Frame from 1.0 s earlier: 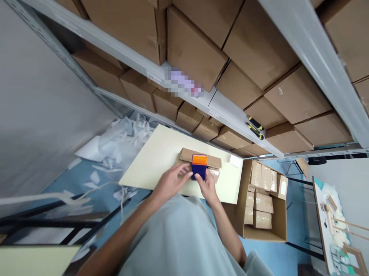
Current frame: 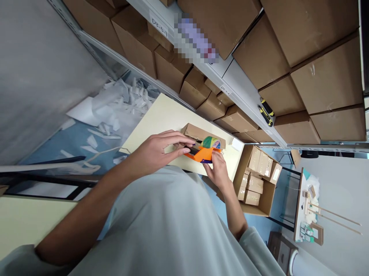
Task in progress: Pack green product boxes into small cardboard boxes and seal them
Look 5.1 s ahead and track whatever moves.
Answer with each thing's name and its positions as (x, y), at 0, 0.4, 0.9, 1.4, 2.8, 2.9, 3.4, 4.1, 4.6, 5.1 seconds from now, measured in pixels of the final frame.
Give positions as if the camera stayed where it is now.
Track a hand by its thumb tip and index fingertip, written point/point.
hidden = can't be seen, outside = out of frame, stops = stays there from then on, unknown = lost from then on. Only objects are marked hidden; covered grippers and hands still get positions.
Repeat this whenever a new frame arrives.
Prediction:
orange and blue tape dispenser: (204, 152) (198, 154) (187, 161) (199, 161) (203, 141) (203, 141) (201, 142) (204, 144) (206, 146) (238, 156)
left hand: (190, 148)/(195, 145) (188, 150)/(191, 147) (176, 150)/(178, 147) (180, 144)/(179, 140) (175, 133)/(172, 130) (175, 134)/(172, 131) (183, 138)/(176, 136) (196, 157)/(194, 128) (195, 155)/(192, 128) (194, 155)/(188, 127)
right hand: (203, 161)/(202, 155) (197, 165)/(198, 161) (183, 169)/(192, 167) (198, 165)/(206, 168) (200, 143)/(211, 146) (199, 143)/(211, 146) (196, 143)/(209, 146) (196, 146)/(209, 148) (197, 150)/(205, 150) (234, 159)/(239, 162)

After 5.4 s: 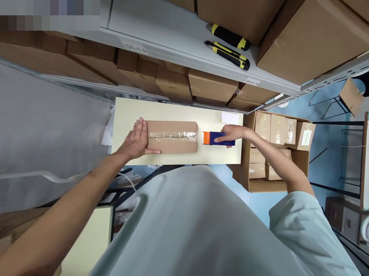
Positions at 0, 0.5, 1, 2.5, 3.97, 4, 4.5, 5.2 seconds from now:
orange and blue tape dispenser: (218, 139) (210, 137) (213, 133) (180, 14) (172, 18) stops
left hand: (165, 150)/(144, 122) (165, 150)/(144, 122) (185, 153)/(175, 123) (142, 101)/(134, 83) (154, 134)/(149, 131) (152, 133)/(149, 130) (134, 126)/(142, 121) (151, 143)/(149, 137)
right hand: (211, 145)/(224, 144) (207, 144)/(210, 141) (207, 137)/(215, 138) outside (178, 129)/(192, 125) (180, 128)/(191, 125) (196, 125)/(186, 129) (187, 146)/(194, 137)

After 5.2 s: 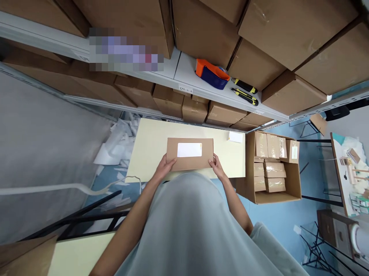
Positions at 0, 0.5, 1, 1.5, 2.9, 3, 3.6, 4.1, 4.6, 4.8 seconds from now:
white adhesive label: (235, 136) (235, 136) (235, 136) (235, 136) (242, 137) (244, 138) (242, 143) (247, 152) (228, 153) (213, 156)
left hand: (177, 158)/(172, 153) (173, 158)/(167, 154) (206, 149)/(201, 137) (227, 147)/(226, 139) (231, 144)/(233, 137) (233, 145)/(235, 139) (231, 146)/(233, 141) (235, 148)/(235, 140) (228, 160)/(223, 154) (210, 161)/(205, 161)
right hand: (208, 159)/(210, 152) (207, 160)/(206, 152) (226, 148)/(229, 143) (230, 142)/(231, 136) (246, 138)/(244, 141) (247, 140)/(245, 143) (245, 147)/(241, 150) (248, 156)/(241, 157) (225, 160)/(222, 163) (202, 166)/(202, 168)

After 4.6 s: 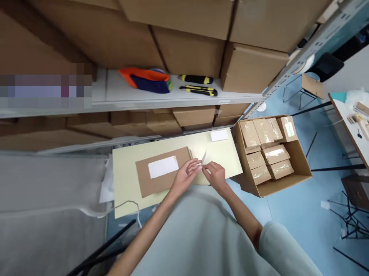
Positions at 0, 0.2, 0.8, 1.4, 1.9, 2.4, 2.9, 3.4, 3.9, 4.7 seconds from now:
white adhesive label: (204, 157) (181, 169) (138, 202) (113, 215) (108, 214) (117, 211) (127, 199) (135, 196) (156, 203) (212, 210)
left hand: (201, 167)/(199, 160) (175, 177)/(175, 176) (125, 198)/(136, 197) (99, 211)/(113, 210) (87, 219)/(104, 213) (101, 213)/(113, 211) (116, 212)/(122, 212) (138, 205)/(143, 204) (157, 200)/(160, 201) (205, 211)/(205, 208)
right hand: (202, 166)/(202, 169) (175, 183)/(178, 184) (147, 193)/(163, 192) (126, 206)/(151, 203) (128, 203)/(152, 199) (134, 200)/(157, 197) (144, 187)/(153, 181) (142, 201)/(144, 202) (165, 195)/(164, 199) (207, 211)/(204, 212)

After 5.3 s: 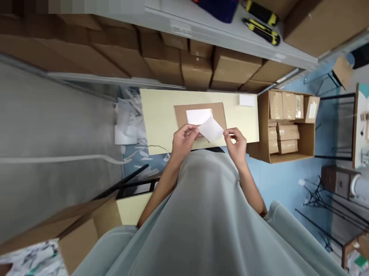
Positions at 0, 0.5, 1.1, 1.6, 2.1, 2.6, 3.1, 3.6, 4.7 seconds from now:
white adhesive label: (211, 130) (166, 122) (175, 126) (202, 122) (207, 122) (213, 127) (217, 120) (203, 134) (198, 115)
left hand: (198, 130)/(196, 131) (64, 138)/(64, 140) (116, 104)/(110, 98) (197, 130)/(198, 131) (200, 123)/(196, 126) (209, 128)/(204, 129) (210, 132)/(203, 130) (207, 134)/(202, 136) (201, 121)/(198, 124)
right hand: (226, 131)/(224, 135) (187, 123)/(191, 127) (187, 123)/(190, 128) (207, 122)/(207, 128) (219, 120)/(219, 125) (223, 127)/(224, 130) (223, 130)/(222, 133) (216, 139)/(216, 143) (198, 108)/(202, 109)

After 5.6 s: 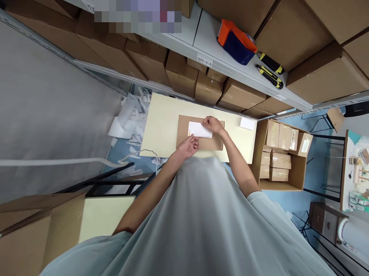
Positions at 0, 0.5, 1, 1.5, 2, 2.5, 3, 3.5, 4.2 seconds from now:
right hand: (203, 124)/(204, 125) (204, 126)/(205, 125) (212, 129)/(209, 125) (212, 130)/(211, 130) (212, 137)/(210, 136) (213, 136)/(214, 134) stops

